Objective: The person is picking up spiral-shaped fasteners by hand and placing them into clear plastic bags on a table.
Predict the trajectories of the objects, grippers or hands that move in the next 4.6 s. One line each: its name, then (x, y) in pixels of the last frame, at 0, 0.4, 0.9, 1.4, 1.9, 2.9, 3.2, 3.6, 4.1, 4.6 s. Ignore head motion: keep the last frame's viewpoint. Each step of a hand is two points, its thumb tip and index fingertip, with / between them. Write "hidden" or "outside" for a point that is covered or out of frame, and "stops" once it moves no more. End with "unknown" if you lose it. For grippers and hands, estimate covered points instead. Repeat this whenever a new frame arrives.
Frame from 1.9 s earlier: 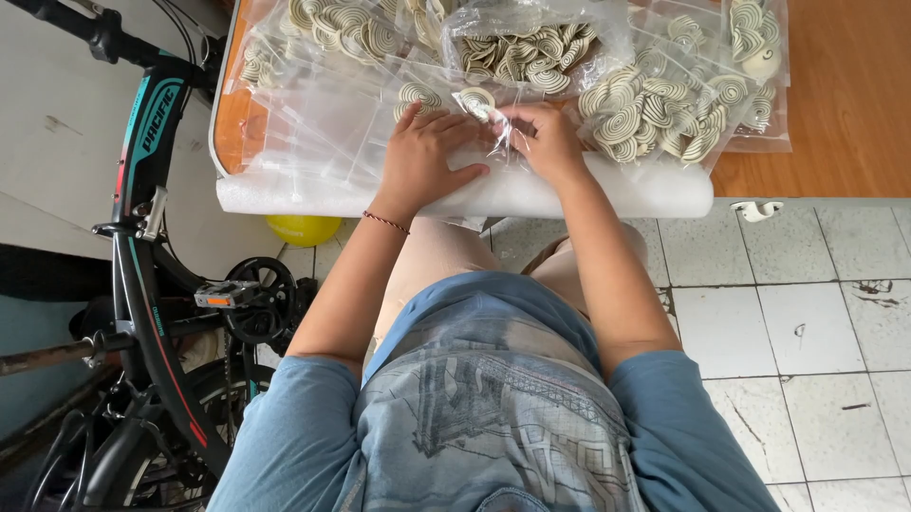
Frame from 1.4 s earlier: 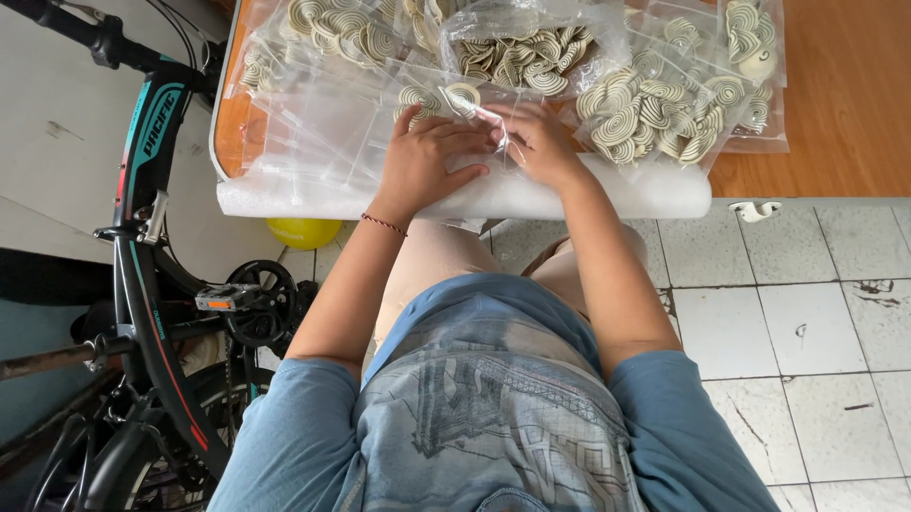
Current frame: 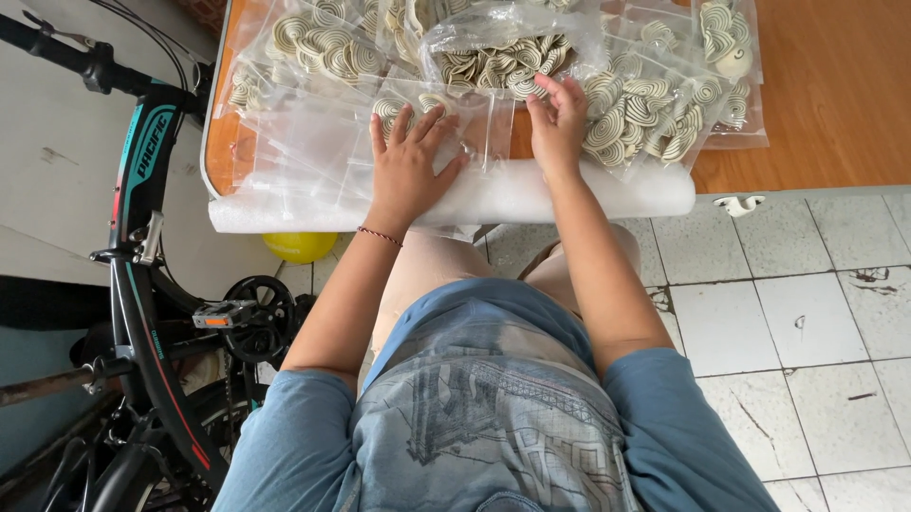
oval spiral piece: (530, 88) (530, 88) (518, 81) (516, 87) (528, 101) (531, 121) (514, 122) (506, 123) (484, 115) (476, 124)
left hand: (465, 155)/(453, 118) (462, 155)/(454, 119) (461, 156)/(453, 117) (463, 157)/(455, 115) (476, 169)/(452, 113) (478, 166)/(448, 112) (465, 153)/(436, 107) (453, 141)/(423, 105) (452, 144)/(425, 134) (455, 145)/(430, 113)
right hand: (531, 95)/(535, 79) (528, 96)/(528, 80) (538, 91)/(534, 73) (532, 95)/(524, 83) (546, 94)/(551, 79) (551, 106)/(541, 79) (526, 104)/(523, 87) (520, 109)/(517, 86) (505, 117)/(508, 97) (499, 126)/(497, 110)

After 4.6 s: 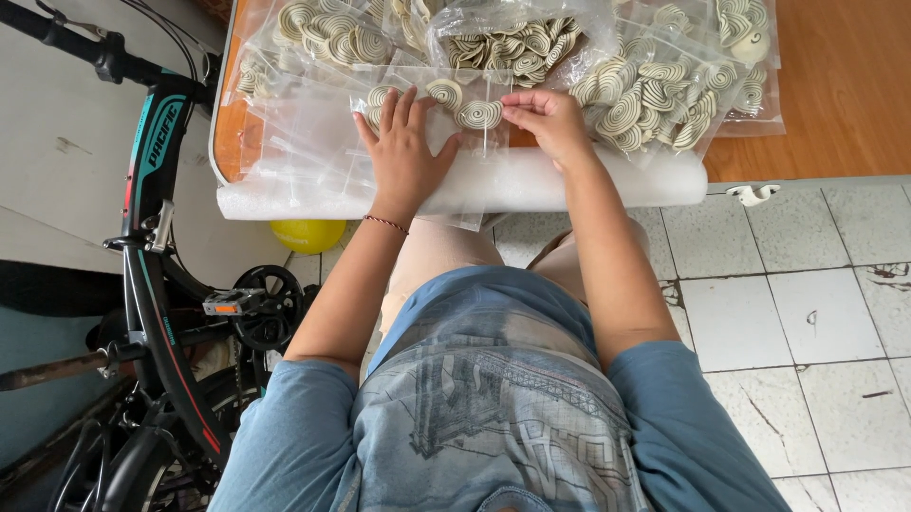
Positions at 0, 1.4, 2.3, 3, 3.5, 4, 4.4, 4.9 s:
oval spiral piece: (481, 114) (453, 122) (456, 124) (452, 122) (450, 120) hidden hidden hidden
left hand: (460, 136)/(435, 103) (453, 134)/(438, 92) (442, 130)/(443, 99) (443, 132)/(444, 99) (444, 132)/(443, 98) (447, 133)/(431, 99) (441, 129)/(426, 100) (442, 127)/(406, 86)
right hand: (505, 116)/(503, 100) (494, 144)/(483, 102) (488, 145)/(472, 116) (482, 148)/(469, 119) (481, 151)/(468, 135) (510, 111)/(501, 103) (546, 94)/(550, 59) (536, 72)/(530, 43)

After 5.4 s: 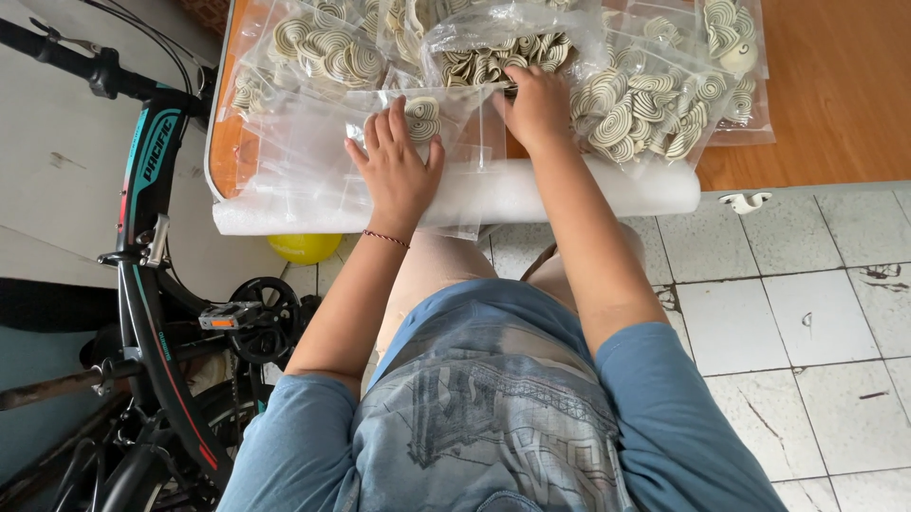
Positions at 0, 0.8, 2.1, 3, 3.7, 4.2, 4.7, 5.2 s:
small broken spiral piece: hidden (520, 87) (500, 117) (489, 141) (462, 151) (461, 154) (446, 156) (443, 156)
left hand: (435, 136)/(399, 101) (434, 137)/(401, 102) (432, 137)/(403, 105) (456, 145)/(402, 101) (474, 161)/(407, 97) (483, 200)/(419, 100) (484, 194)/(419, 100) (487, 196)/(443, 102)
right hand: (492, 93)/(508, 71) (506, 93)/(507, 77) (511, 116)/(511, 109) (503, 133)/(501, 122) (484, 158)/(486, 147) (479, 158)/(489, 152) (487, 168)/(469, 170) (484, 160)/(466, 160)

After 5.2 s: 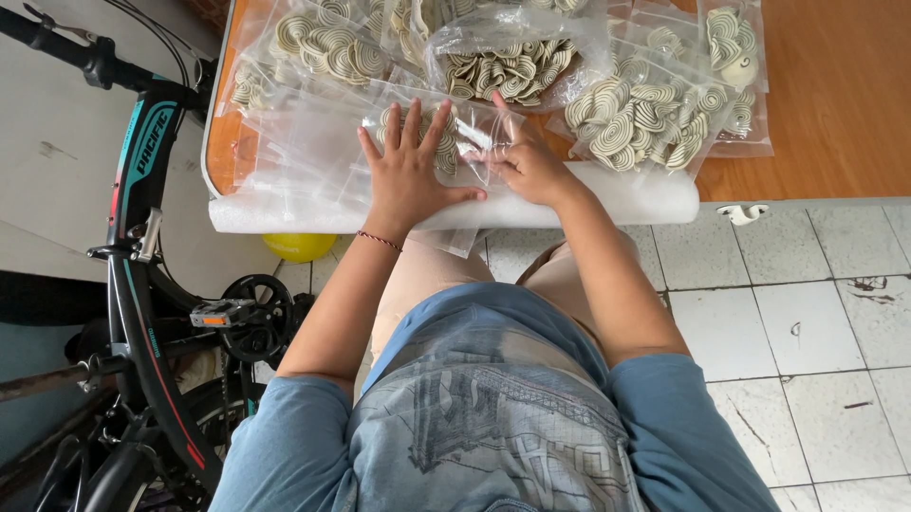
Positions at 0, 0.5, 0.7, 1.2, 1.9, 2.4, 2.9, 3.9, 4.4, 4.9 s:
cream spiral piece: hidden hidden hidden hidden (520, 63) (522, 71) (523, 90) (503, 142) (463, 154) (456, 155)
left hand: (488, 200)/(447, 105) (485, 196)/(444, 101) (486, 189)/(424, 97) (477, 175)/(423, 96) (477, 184)/(394, 95) (477, 184)/(399, 96) (483, 177)/(393, 98) (481, 168)/(394, 96) (479, 175)/(406, 97) (482, 179)/(409, 99)
right hand: (486, 164)/(468, 163) (546, 106)/(534, 86) (539, 96)/(520, 85) (526, 101)/(515, 71) (538, 78)/(528, 50) (529, 66)/(523, 59) (532, 90)/(537, 93) (516, 135)/(521, 138) (491, 154)/(481, 148) (483, 160)/(481, 150)

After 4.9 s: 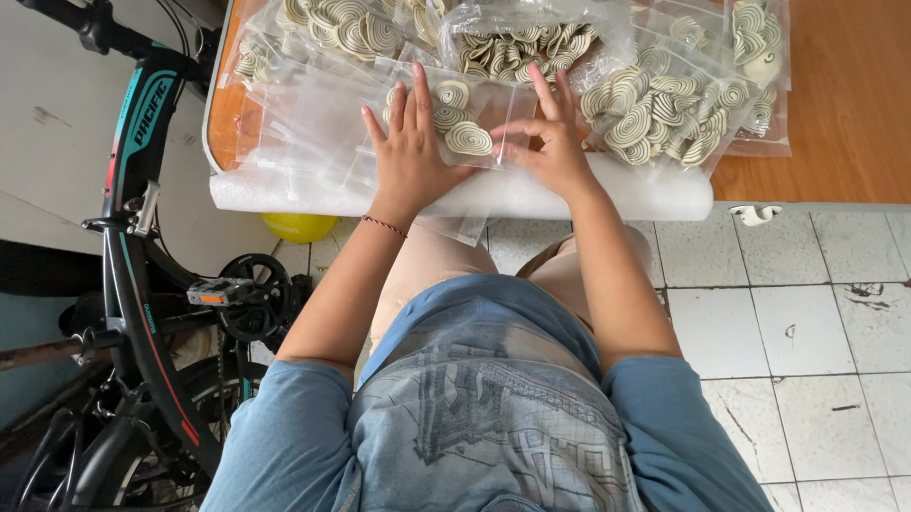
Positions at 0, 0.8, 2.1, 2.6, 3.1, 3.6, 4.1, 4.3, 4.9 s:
cream spiral piece: (468, 139) (459, 138) (452, 138) (442, 139) hidden hidden hidden hidden hidden
left hand: (493, 165)/(423, 77) (493, 167)/(440, 80) (464, 149)/(389, 72) (467, 147)/(406, 76) (473, 144)/(449, 84) (473, 141)/(439, 96) (447, 135)/(424, 100) stops
right hand: (495, 146)/(494, 135) (484, 140)/(482, 132) (471, 158)/(476, 136) (474, 150)/(465, 129) (478, 150)/(455, 134) (499, 122)/(495, 125) (561, 80)/(551, 53) (549, 86)/(540, 58) (552, 73)/(545, 47)

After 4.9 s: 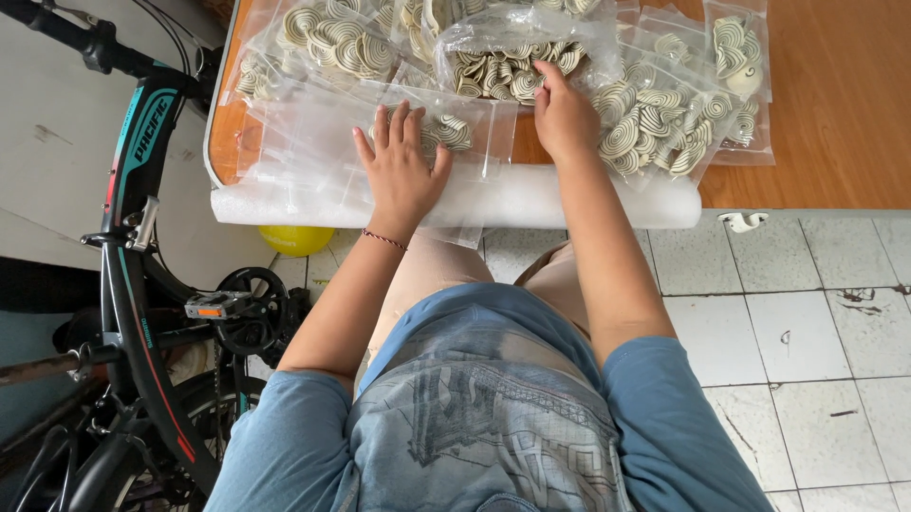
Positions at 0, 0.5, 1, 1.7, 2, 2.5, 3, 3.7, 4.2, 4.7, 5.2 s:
round spiral piece: (525, 87) (522, 84) (527, 78) (532, 107) (536, 117) (478, 142) (458, 154) (459, 156) (458, 159) (452, 162) (448, 161)
left hand: (442, 147)/(421, 112) (443, 147)/(420, 111) (483, 168)/(418, 105) (486, 183)/(411, 97) (486, 181)/(410, 97) (487, 181)/(411, 99) (487, 182)/(414, 99) (487, 191)/(415, 97) (390, 133)/(353, 84) (395, 132)/(369, 85) (416, 137)/(392, 82)
right hand: (544, 89)/(537, 64) (519, 91)/(531, 95) (528, 89)/(537, 56) (548, 100)/(546, 87) (554, 110)/(553, 98) (492, 136)/(491, 121) (481, 162)/(469, 148) (476, 149)/(465, 140) (468, 168)/(468, 140) (474, 166)/(451, 145) (463, 164)/(440, 143)

